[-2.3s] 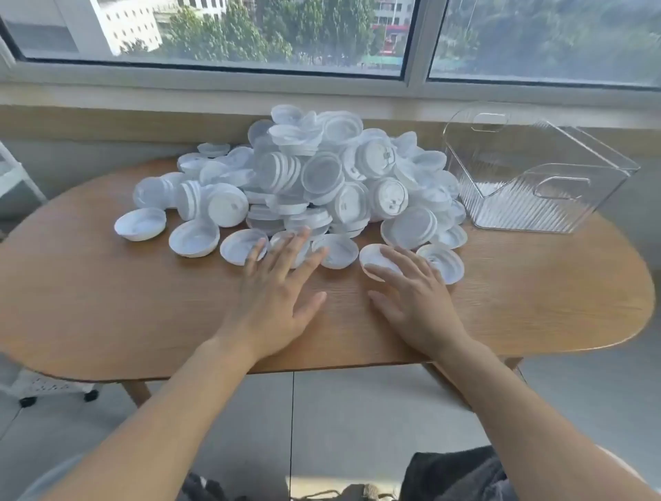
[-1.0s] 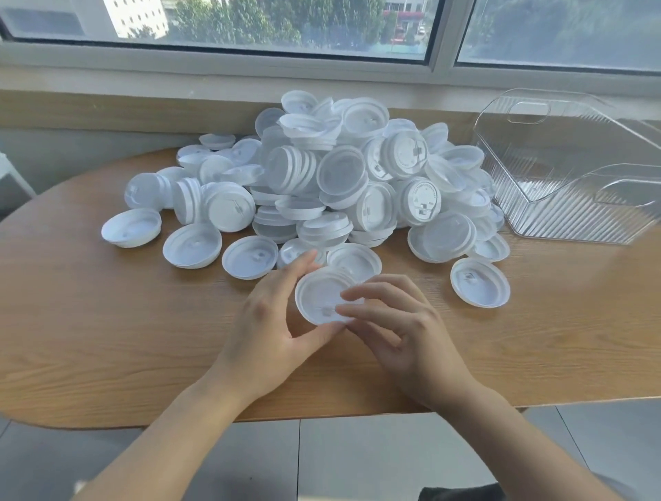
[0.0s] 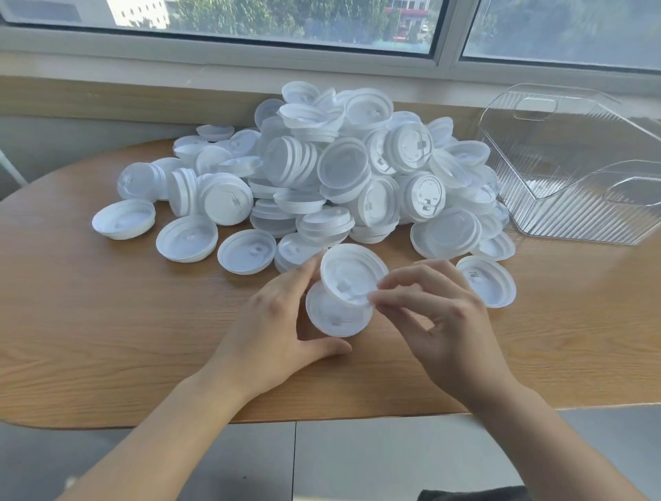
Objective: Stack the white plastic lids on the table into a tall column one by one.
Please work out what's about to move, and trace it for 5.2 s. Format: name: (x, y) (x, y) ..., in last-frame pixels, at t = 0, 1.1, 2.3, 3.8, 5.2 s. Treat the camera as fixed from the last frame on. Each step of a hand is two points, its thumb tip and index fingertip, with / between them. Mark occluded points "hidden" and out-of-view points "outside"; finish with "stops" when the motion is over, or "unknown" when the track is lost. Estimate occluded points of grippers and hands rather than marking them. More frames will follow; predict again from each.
white plastic lid: (353, 274) (355, 304) hidden hidden hidden
white plastic lid: (486, 281) (482, 280) (350, 299) (367, 291) (354, 299)
white plastic lid: (451, 231) (451, 231) (451, 231) (456, 231) (391, 274)
left hand: (351, 355)/(331, 253) (373, 340)/(344, 250) (362, 344)/(335, 247) (386, 328)/(358, 242) (374, 344)/(349, 248)
right hand: (382, 300)/(374, 297) (470, 313)/(474, 304) (377, 316)/(375, 318) (470, 262)/(462, 243) (418, 255)/(413, 250)

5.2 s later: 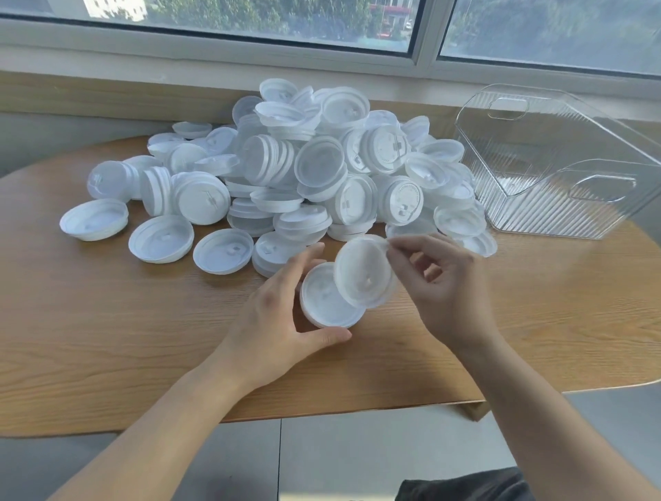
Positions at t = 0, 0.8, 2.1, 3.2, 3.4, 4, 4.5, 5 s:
white plastic lid: (366, 272) (334, 293) hidden hidden hidden hidden hidden hidden
white plastic lid: (409, 229) (409, 229) (325, 290) (325, 288) (323, 287) (321, 291) (310, 287) (310, 294)
white plastic lid: (403, 200) (403, 200) (403, 200) (389, 246) (391, 246) (375, 263) (371, 280) (328, 260)
left hand: (349, 341)/(324, 246) (352, 338)/(325, 245) (345, 340)/(314, 238) (337, 324)/(308, 240) (339, 324)/(310, 240) (340, 337)/(309, 238) (336, 335)/(302, 236) (336, 336)/(303, 244)
right hand: (391, 252)/(387, 248) (421, 253)/(418, 242) (351, 315)/(341, 310) (376, 264)/(399, 225) (378, 271)/(399, 222) (376, 285)/(379, 216) (371, 310)/(371, 287) (354, 282)/(352, 283)

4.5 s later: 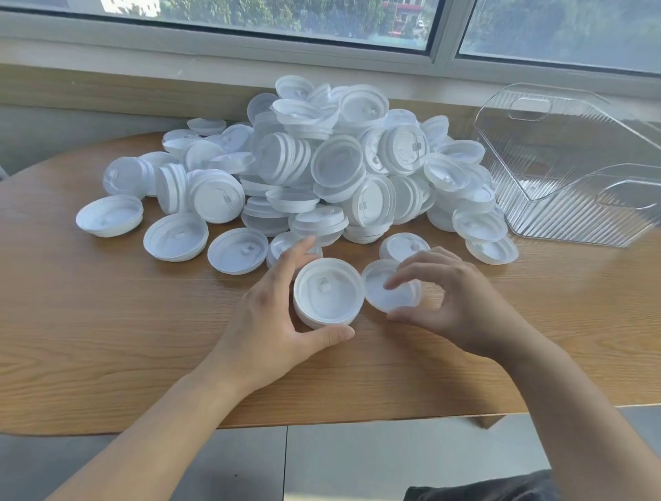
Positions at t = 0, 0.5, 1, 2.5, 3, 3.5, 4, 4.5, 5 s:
white plastic lid: (390, 285) (349, 265) (329, 288) hidden hidden hidden hidden hidden hidden
white plastic lid: hidden hidden hidden (328, 280) (323, 289) (322, 290) (319, 297) hidden hidden
white plastic lid: hidden hidden hidden (376, 268) (376, 268) (395, 297) (341, 265) (323, 287) (325, 289)
left hand: (353, 341)/(320, 238) (353, 342)/(320, 246) (350, 325)/(321, 250) (350, 339)/(327, 258) (333, 325)/(314, 252) (334, 327)/(313, 250) (338, 326)/(317, 252) (330, 315)/(312, 245) (335, 328)/(313, 245)
right hand: (388, 316)/(389, 291) (374, 287)/(371, 288) (356, 298)/(351, 259) (356, 308)/(357, 310) (338, 315)/(338, 260) (397, 335)/(403, 328) (366, 291)/(357, 287) (346, 298)/(346, 243) (364, 271)/(374, 231)

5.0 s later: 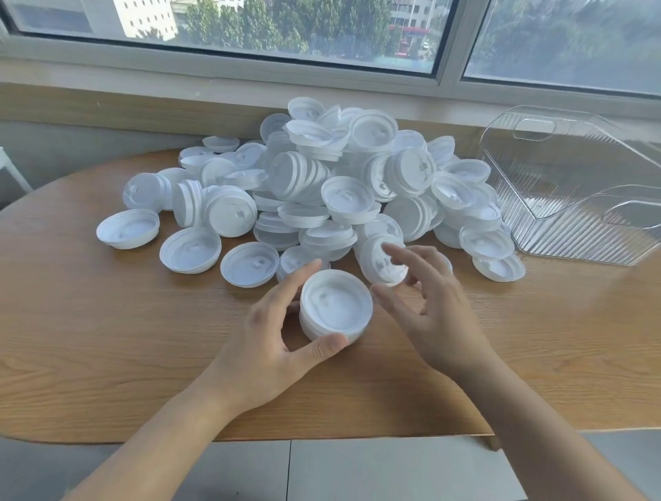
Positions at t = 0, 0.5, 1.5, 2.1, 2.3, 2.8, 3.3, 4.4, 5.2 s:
white plastic lid: (384, 259) (387, 262) (354, 288) (340, 293) (342, 295) (347, 293) (333, 295) hidden hidden
white plastic lid: hidden hidden hidden (385, 258) (385, 258) (377, 260) (375, 273) (335, 293) (334, 290)
left hand: (345, 343)/(324, 260) (345, 341)/(322, 258) (355, 344)/(332, 264) (324, 308)/(319, 255) (321, 315)/(321, 257) (361, 350)/(335, 252) (345, 346)/(325, 258) (332, 309)/(322, 253) (337, 316)/(323, 253)
right hand: (373, 287)/(383, 247) (371, 292)/(395, 231) (343, 322)/(377, 222) (346, 319)/(354, 255) (347, 318)/(352, 263) (387, 274)/(391, 266) (392, 288)/(394, 281) (358, 302)/(354, 263) (356, 315)/(354, 268)

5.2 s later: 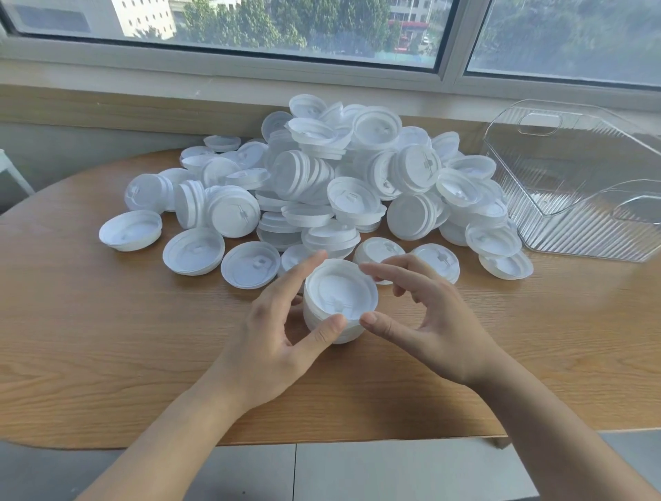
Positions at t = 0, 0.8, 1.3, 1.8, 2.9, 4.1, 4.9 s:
white plastic lid: (379, 257) (379, 257) (386, 260) (396, 276) (347, 287) (349, 280) (348, 282)
left hand: (344, 318)/(328, 253) (358, 327)/(329, 248) (357, 328)/(331, 249) (358, 332)/(325, 249) (354, 317)/(328, 246) (361, 322)/(329, 244) (353, 309)/(332, 253)
right hand: (363, 317)/(359, 269) (384, 265)/(393, 229) (373, 285)/(394, 236) (390, 307)/(409, 220) (365, 307)/(363, 263) (372, 286)/(380, 237) (368, 292)/(382, 241)

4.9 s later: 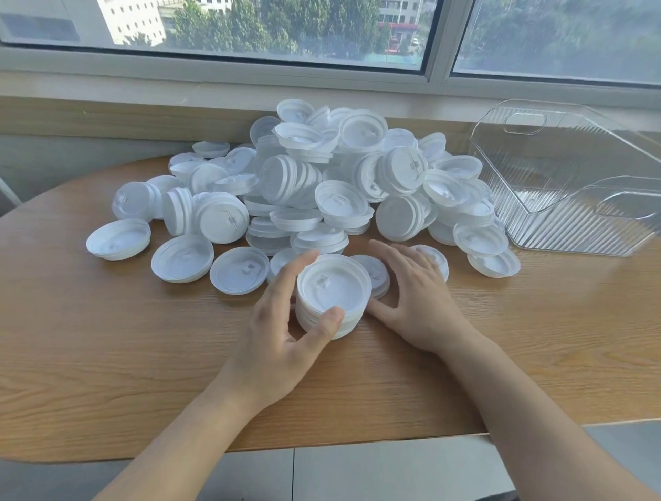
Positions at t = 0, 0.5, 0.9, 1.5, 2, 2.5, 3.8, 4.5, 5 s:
white plastic lid: (428, 264) (428, 264) (428, 264) (428, 264) (428, 264) (421, 266) (323, 268) (322, 277) (320, 274)
white plastic lid: (368, 276) (376, 273) (360, 277) (321, 273) (325, 279) (332, 279) hidden hidden hidden
left hand: (340, 312)/(320, 256) (337, 313)/(312, 254) (338, 313)/(309, 254) (345, 318)/(319, 254) (328, 301)/(306, 241) (339, 312)/(307, 245) (344, 319)/(317, 251) (327, 297)/(303, 240) (329, 301)/(309, 246)
right hand: (357, 294)/(370, 243) (368, 301)/(395, 221) (377, 300)/(368, 268) (358, 286)/(344, 286) (350, 288)/(346, 255) (410, 286)/(433, 245) (355, 292)/(353, 265) (347, 285)/(346, 248) (367, 229)/(365, 209)

